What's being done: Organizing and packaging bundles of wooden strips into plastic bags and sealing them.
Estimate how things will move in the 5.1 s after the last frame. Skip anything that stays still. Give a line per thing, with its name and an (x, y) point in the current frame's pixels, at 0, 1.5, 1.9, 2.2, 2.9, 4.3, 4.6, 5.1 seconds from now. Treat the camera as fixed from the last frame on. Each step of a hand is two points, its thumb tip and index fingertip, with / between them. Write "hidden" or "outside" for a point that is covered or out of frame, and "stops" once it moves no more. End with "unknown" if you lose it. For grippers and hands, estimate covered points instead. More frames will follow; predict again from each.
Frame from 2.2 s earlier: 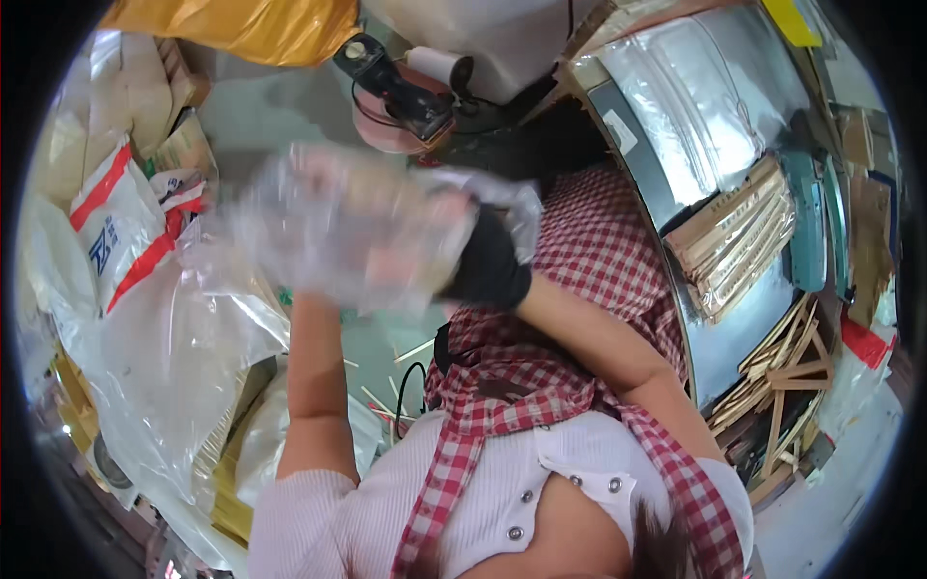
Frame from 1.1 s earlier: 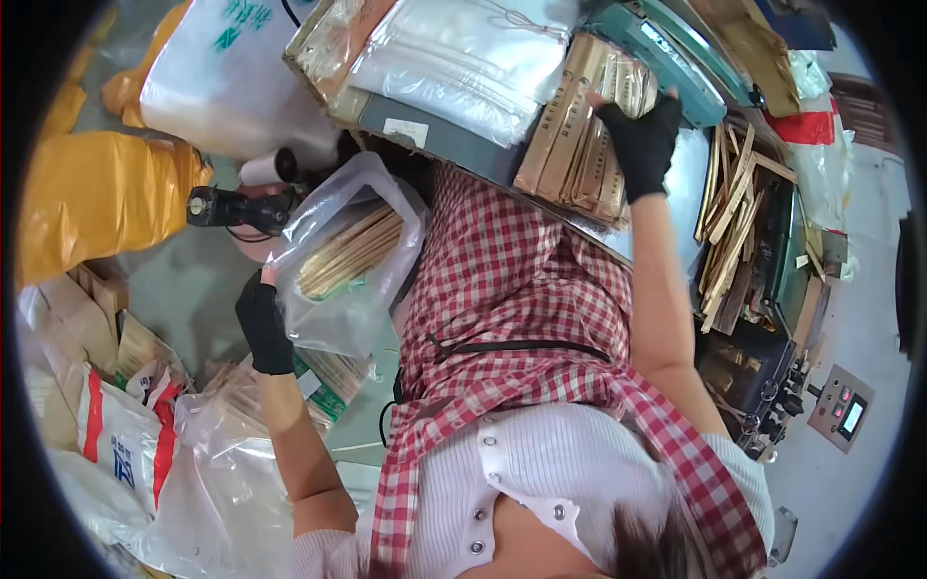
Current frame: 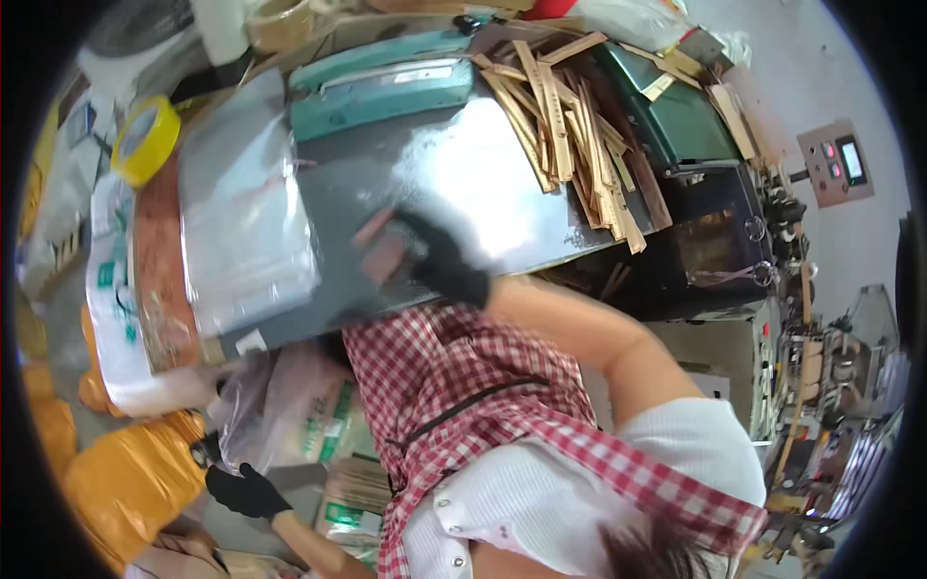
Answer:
bundle of wooden strips: (568, 138) (564, 188) (456, 225) (461, 219) (456, 216) (442, 278) (460, 285) (441, 263)
loose printed wooden strip: hidden (628, 64) (628, 64) (607, 62) (579, 54) hidden hidden hidden
left hand: (235, 459)/(214, 458) (543, 194)/(511, 160) (420, 268)/(388, 251) (408, 269)/(359, 242) (401, 267)/(351, 247) (439, 291)/(379, 256) (421, 298)/(391, 275) (419, 228)/(387, 209)
right hand: (392, 261)/(385, 226) (555, 199)/(530, 203) (461, 261)/(457, 224) (614, 58)/(622, 44) (628, 52)/(621, 40) (456, 239)/(471, 205) (305, 144)/(309, 151) (435, 269)/(452, 212)

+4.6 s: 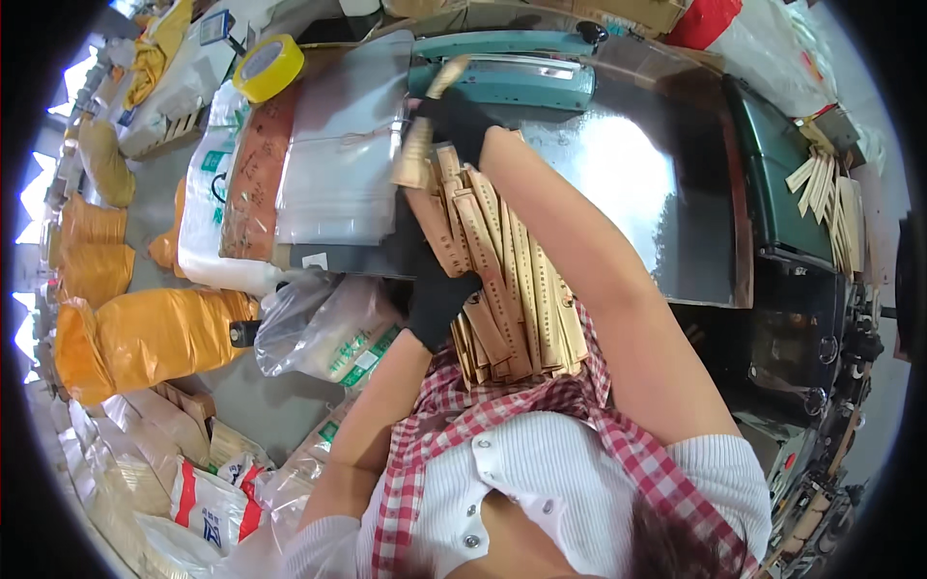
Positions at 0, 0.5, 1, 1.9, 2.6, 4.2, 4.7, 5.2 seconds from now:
bundle of wooden strips: (504, 278) (489, 247) (548, 146) (526, 139) (504, 297) (516, 295) (529, 295) (521, 299)
small clear plastic bag: hidden hidden hidden hidden hidden (428, 160) (480, 170) (521, 194)
left hand: (474, 278)/(456, 248) (488, 212)/(467, 187) (562, 219)/(520, 140) (553, 197)/(514, 110) (469, 231)/(489, 209) (460, 180)/(468, 180) (460, 162)/(454, 170) (476, 296)/(471, 277)
right hand: (401, 108)/(405, 115) (494, 256)/(529, 207) (530, 235)/(565, 141) (512, 210)/(567, 55) (527, 207)/(481, 200) (517, 193)/(481, 171) (534, 198)/(505, 184) (526, 265)/(532, 230)

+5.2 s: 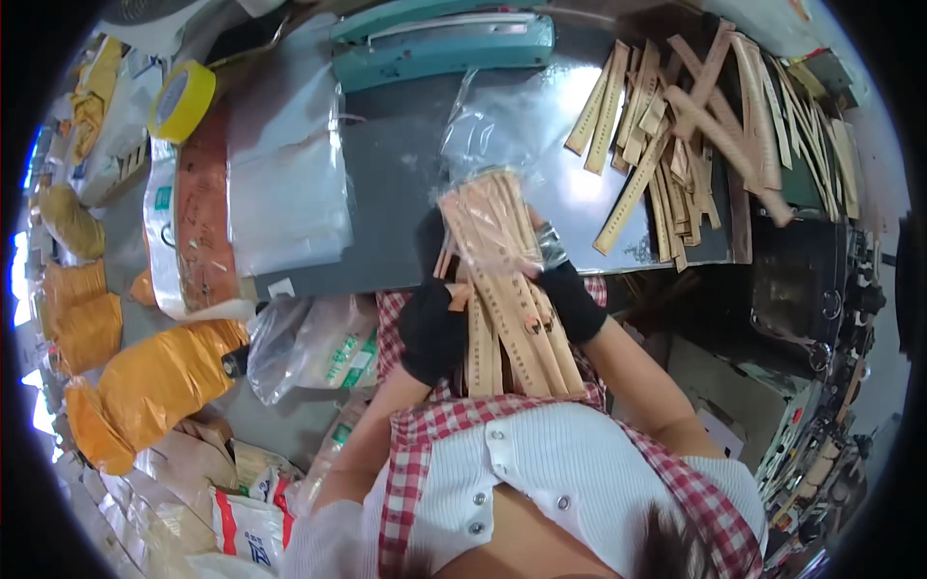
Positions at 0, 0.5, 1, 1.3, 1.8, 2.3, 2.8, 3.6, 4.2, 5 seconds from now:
large plastic bag with green print: (313, 345) (313, 345) (313, 345) (313, 345) (313, 345) (313, 345) (313, 345) (313, 345) (347, 342) (364, 429)
bundle of wooden strips: (507, 282) (511, 217) (485, 280) (513, 262) (513, 191) (401, 359) (482, 168) (460, 142) (192, 370) (353, 431)
small clear plastic bag: (492, 166) (529, 140) (478, 241) (518, 245) (513, 168) (383, 360) (483, 143) (460, 142) (192, 370) (353, 431)
teal heat sealer: (442, 43) (442, 43) (442, 43) (442, 43) (442, 43) (442, 43) (402, 15) (431, 28) (445, 27) (445, 27)
left hand: (457, 290)/(449, 270) (479, 197)/(465, 157) (454, 278)/(440, 249) (426, 290)/(412, 275) (347, 79)/(337, 77) (441, 353)/(449, 276) (471, 131)/(471, 110) (383, 259)/(370, 242) (275, 371)/(253, 359) (346, 498)/(328, 481)
right hand: (507, 249)/(509, 207) (545, 193)/(572, 171) (533, 297)/(539, 272) (600, 282)/(603, 265) (695, 110)/(697, 88) (489, 354)/(499, 345) outside (524, 16)/outside (251, 374)/(226, 350) (388, 418)/(389, 415)

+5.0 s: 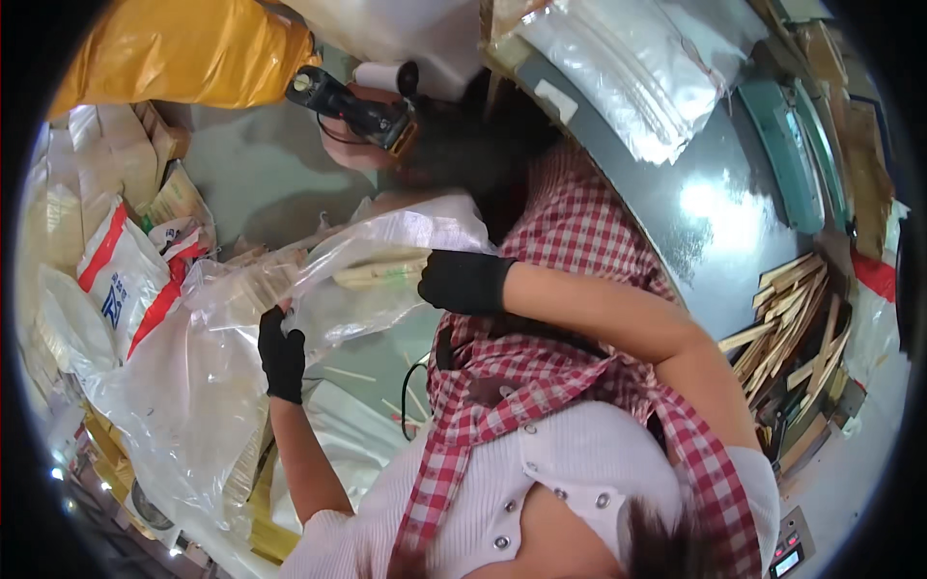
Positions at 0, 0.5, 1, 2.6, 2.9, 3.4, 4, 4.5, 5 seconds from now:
large plastic bag with green print: (380, 275) (464, 235) (428, 234) (512, 177) stops
bundle of wooden strips: (779, 326) (779, 326) (779, 326) (779, 326) (779, 326) (779, 326) (778, 319) (751, 309) (705, 316)
small clear plastic bag: hidden hidden hidden (735, 243) (736, 149) (731, 217) (733, 173) stops
left hand: (293, 335)/(288, 301) (520, 122)/(517, 121) (499, 163)/(502, 155) (680, 168)/(660, 166) (747, 194)/(752, 164) (730, 203)/(719, 197) (768, 142)/(789, 109) (782, 312)/(774, 289) (743, 324)/(739, 305)
right hand: (437, 292)/(438, 289) (474, 292)/(473, 284) (469, 284)/(474, 264) (768, 277)/(771, 277) (737, 204)/(742, 205) (756, 219)/(746, 212) (802, 296)/(806, 305) (776, 314)/(767, 296) (731, 333)/(736, 308)

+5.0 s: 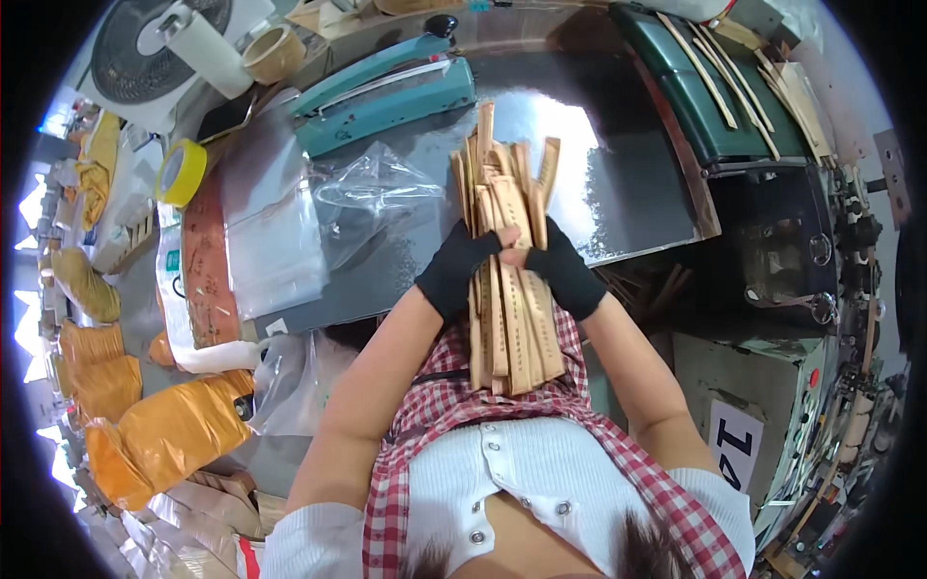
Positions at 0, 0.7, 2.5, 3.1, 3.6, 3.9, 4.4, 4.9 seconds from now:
bundle of wooden strips: (507, 261) (475, 150) (546, 139) (550, 158) (474, 291) (480, 308) (468, 299) (467, 301)
small clear plastic bag: (374, 195) (374, 195) (374, 195) (374, 195) (374, 195) (374, 195) (362, 186) (499, 191)
left hand: (512, 232)/(512, 215) (502, 204)/(489, 148) (531, 195)/(473, 113) (491, 129)/(435, 74) (467, 247)/(486, 205) (462, 270)/(487, 222) (393, 198)/(388, 186) (443, 286)/(422, 265)
right hand: (504, 256)/(508, 225) (503, 219)/(531, 94) (501, 215)/(530, 116) (519, 226)/(495, 156) (454, 245)/(423, 161) (472, 258)/(415, 208) (443, 223)/(419, 212) (498, 288)/(475, 268)

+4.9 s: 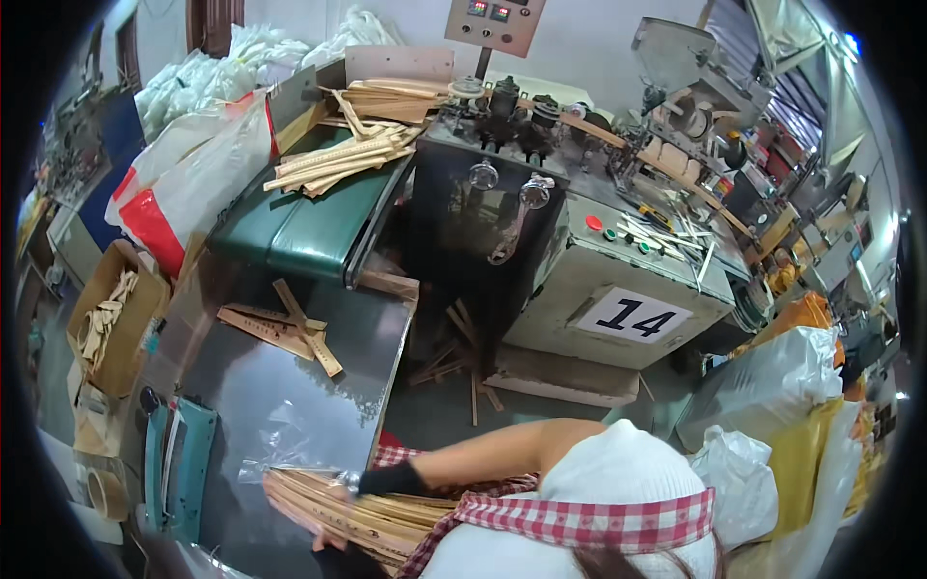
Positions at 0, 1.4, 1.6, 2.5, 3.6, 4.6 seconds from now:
bundle of wooden strips: (369, 518) (225, 535) (233, 508) (272, 518) (245, 491) outside
small clear plastic bag: (290, 449) (212, 534) (223, 508) (251, 513) (245, 491) outside
teal heat sealer: (180, 466) (180, 466) (180, 466) (156, 450) (167, 454) (173, 433)
left hand: (344, 533)/(321, 536) outside/(144, 571) (168, 569)/(172, 550) (234, 533)/(213, 512) (243, 536)/(246, 525) outside
right hand: (359, 500)/(339, 504) (167, 390)/(165, 370) (206, 386)/(194, 370) (132, 400)/(124, 372) (176, 416)/(159, 386) outside

